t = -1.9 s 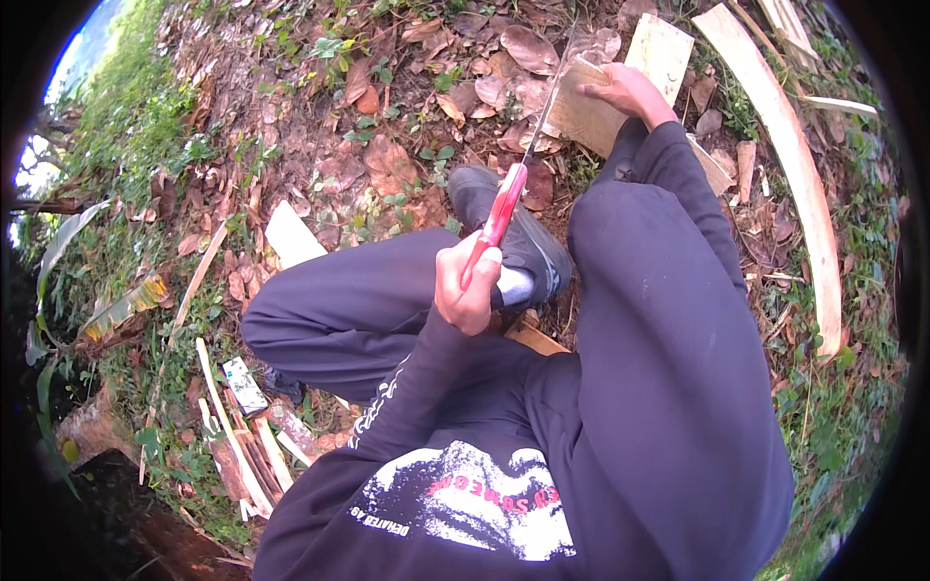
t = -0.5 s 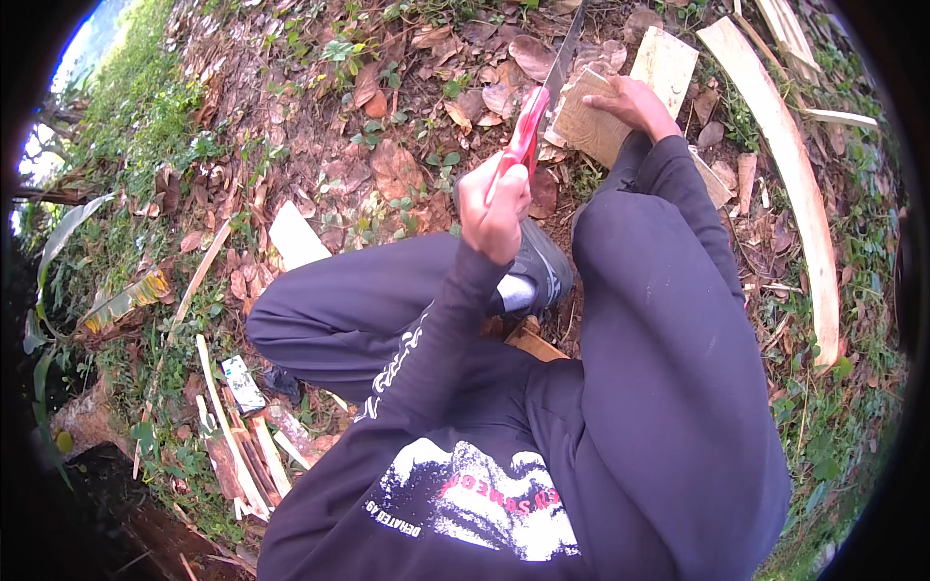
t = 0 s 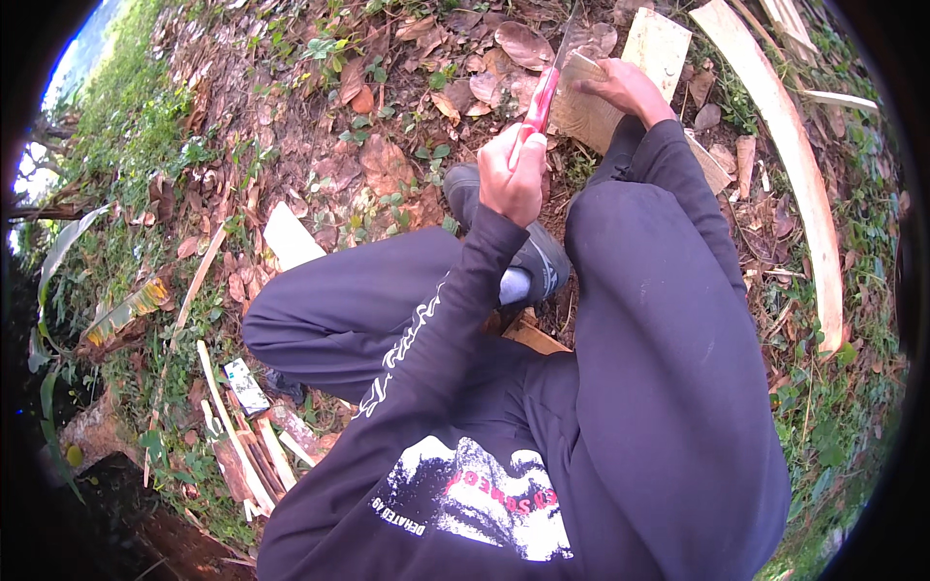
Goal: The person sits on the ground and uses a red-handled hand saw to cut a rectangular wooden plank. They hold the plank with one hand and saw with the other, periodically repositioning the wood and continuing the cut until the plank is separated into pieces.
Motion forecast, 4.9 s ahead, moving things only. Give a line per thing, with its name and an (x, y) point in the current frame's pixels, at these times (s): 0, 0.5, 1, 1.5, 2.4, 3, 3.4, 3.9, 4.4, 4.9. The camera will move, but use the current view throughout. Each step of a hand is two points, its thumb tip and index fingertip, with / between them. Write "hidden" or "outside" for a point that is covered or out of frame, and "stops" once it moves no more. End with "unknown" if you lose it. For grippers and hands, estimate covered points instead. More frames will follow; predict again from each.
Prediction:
red-handled hand saw: (552, 76) (550, 70) (515, 161) (550, 69) (526, 153) (546, 46) (543, 47) (534, 74) (525, 167) (567, 112)
brown rectangular wooden plank: (596, 116) (593, 123) (590, 112) (593, 118) (592, 119) (591, 113) (591, 112) (599, 116) (607, 121) (639, 128)
left hand: (537, 138)/(538, 163) (539, 119)/(542, 141) (485, 243)/(492, 261) (529, 134)/(533, 156) (499, 230)/(500, 251) (523, 115)/(528, 135) (526, 107)/(531, 125) (515, 148)/(515, 170) (482, 275)/(482, 295) (480, 234)/(494, 255)

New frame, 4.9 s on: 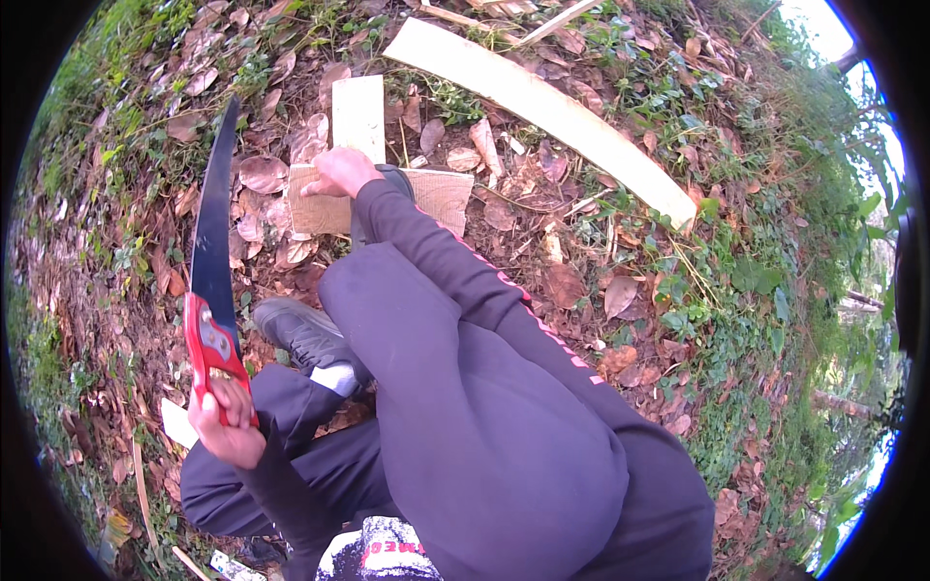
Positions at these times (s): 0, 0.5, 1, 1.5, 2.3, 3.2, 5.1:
red-handled hand saw: (212, 283) (194, 252) (211, 234) (230, 217) (246, 302) (236, 200) (220, 251)
brown rectangular wooden plank: (337, 208) (326, 209) (296, 227) (299, 224) (299, 228) (301, 221) (309, 220)
left hand: (201, 393)/(222, 399) (227, 345)/(239, 319) (215, 279)/(241, 302) (231, 256)/(257, 278) (245, 343)/(269, 372) (234, 233)/(255, 262) (221, 306)/(247, 336)
right hand: (307, 198)/(329, 177) (296, 199)/(315, 177) (265, 204)/(297, 192) (263, 205)/(294, 191) (268, 204)/(295, 189) (272, 197)/(300, 185) (276, 196)/(308, 185)

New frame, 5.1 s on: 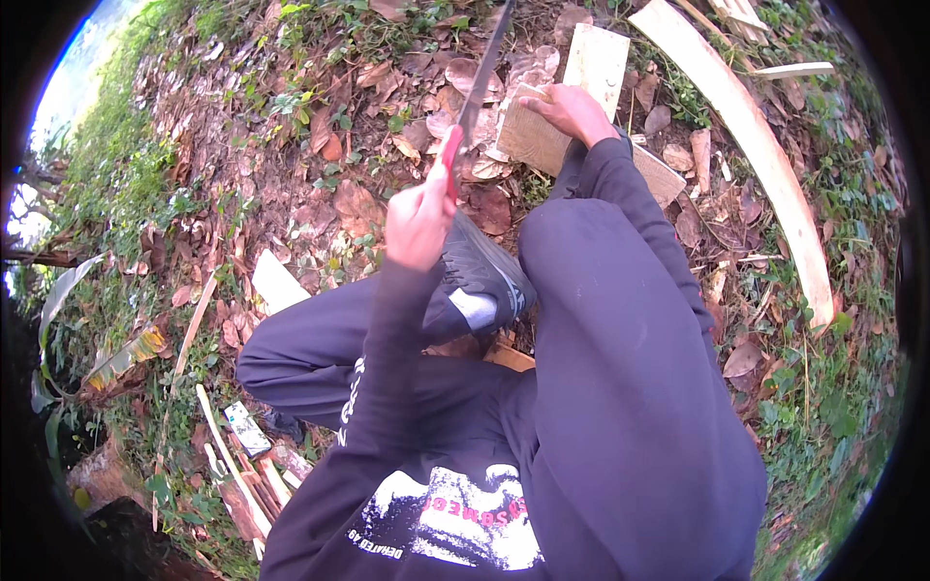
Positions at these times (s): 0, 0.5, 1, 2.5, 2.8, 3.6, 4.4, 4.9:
red-handled hand saw: (462, 123) (499, 80) (459, 208) (493, 76) (487, 112) (488, 81) (476, 179) (451, 143)
left hand: (437, 180)/(450, 223) (484, 117)/(492, 160) (434, 253)/(441, 294) (475, 110)/(482, 143) (468, 147)/(478, 190) (466, 122)/(476, 161) (452, 226)/(461, 264) (423, 202)/(437, 243)

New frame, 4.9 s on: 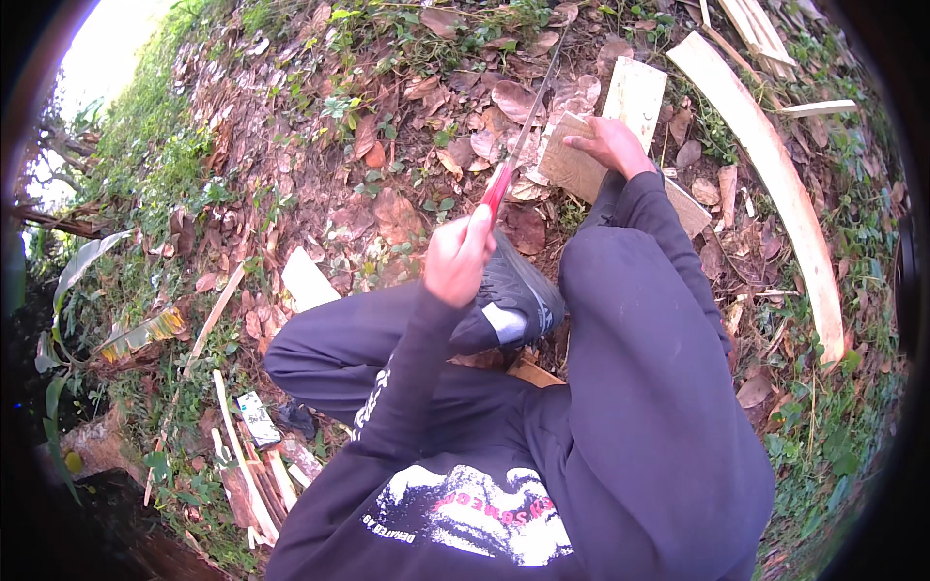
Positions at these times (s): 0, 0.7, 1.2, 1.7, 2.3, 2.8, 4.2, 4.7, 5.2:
red-handled hand saw: (511, 161) (533, 135) (460, 262) (498, 143) (480, 234) (465, 173) (460, 255) (503, 136) (502, 190)
brown rectangular wooden plank: (580, 167) (571, 168) (568, 171) (563, 184) (569, 167) (571, 171) (561, 178) stops
left hand: (483, 211)/(491, 250) (521, 166)/(520, 205) (435, 310)/(436, 340) (480, 181)/(488, 212) (453, 281)/(457, 318) (442, 229)/(454, 270) (438, 296)/(443, 331) (493, 169)/(502, 205) (488, 231)/(492, 264)
right hand: (566, 140)/(591, 132) (554, 138)/(580, 130) (552, 142)/(573, 136) (545, 153)/(560, 127) (558, 138)/(582, 130) (555, 143)/(577, 131) (542, 150)/(565, 139) stops

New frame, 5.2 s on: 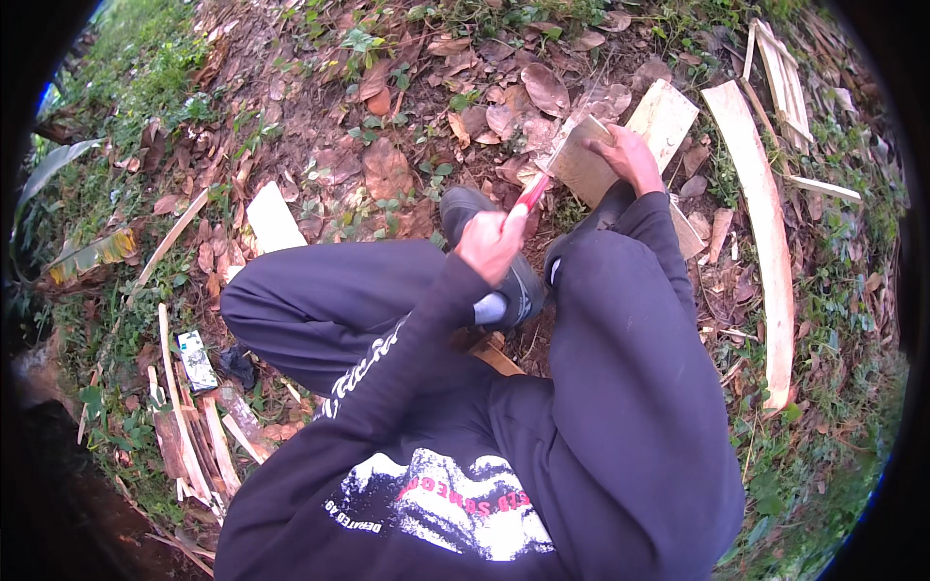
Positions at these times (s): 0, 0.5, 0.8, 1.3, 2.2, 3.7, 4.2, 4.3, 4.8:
red-handled hand saw: (546, 173) (526, 189) (580, 122) (515, 228) (510, 224) (543, 188) (551, 213) (556, 207) (553, 185)
brown rectangular wooden plank: (590, 170) (591, 173) (595, 174) (590, 165) (591, 170) (605, 157) (599, 168) (601, 168) (595, 158)
left hand: (523, 211)/(513, 246) (492, 240)/(487, 282) (561, 152)/(553, 189) (494, 261)/(486, 295) (487, 255)/(479, 293) (509, 240)/(500, 261) (518, 286)/(503, 293) (525, 269)/(510, 282) (517, 253)/(513, 268)
right hand: (584, 141)/(601, 135) (587, 145)/(606, 138) (587, 143)/(604, 136) (585, 138)/(602, 131) (591, 138)/(608, 133) (607, 123)/(624, 126) (592, 139)/(611, 133) (593, 141)/(610, 136) (588, 132)/(610, 129)

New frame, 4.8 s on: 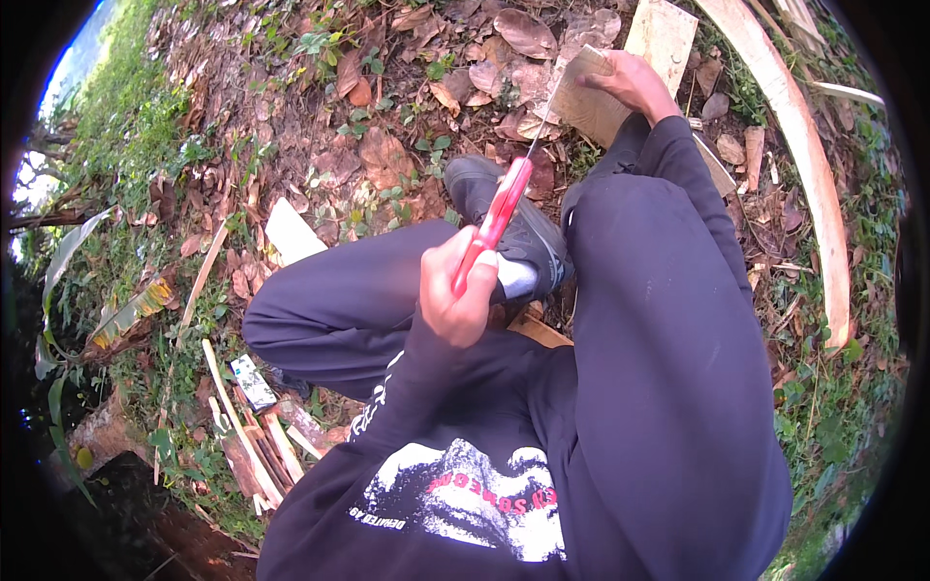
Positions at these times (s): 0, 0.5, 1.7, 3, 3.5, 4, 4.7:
red-handled hand saw: (526, 158) (519, 197) (525, 158) (558, 132) (568, 118) (566, 109) (509, 201)
brown rectangular wooden plank: (597, 109) (602, 116) (606, 104) (602, 114) (602, 121) (611, 128) (604, 131)
left hand: (496, 250)/(498, 266) (486, 300)/(477, 312) (480, 254)/(489, 266) (522, 220)/(521, 245) (543, 216)/(533, 238) (547, 207)/(533, 228) (495, 332)/(480, 327)
right hand: (580, 81)/(607, 72) (584, 86)/(605, 74) (596, 77)/(610, 57) (591, 85)/(607, 66) (593, 84)/(608, 66) (598, 93)/(611, 72) (585, 99)/(614, 85)

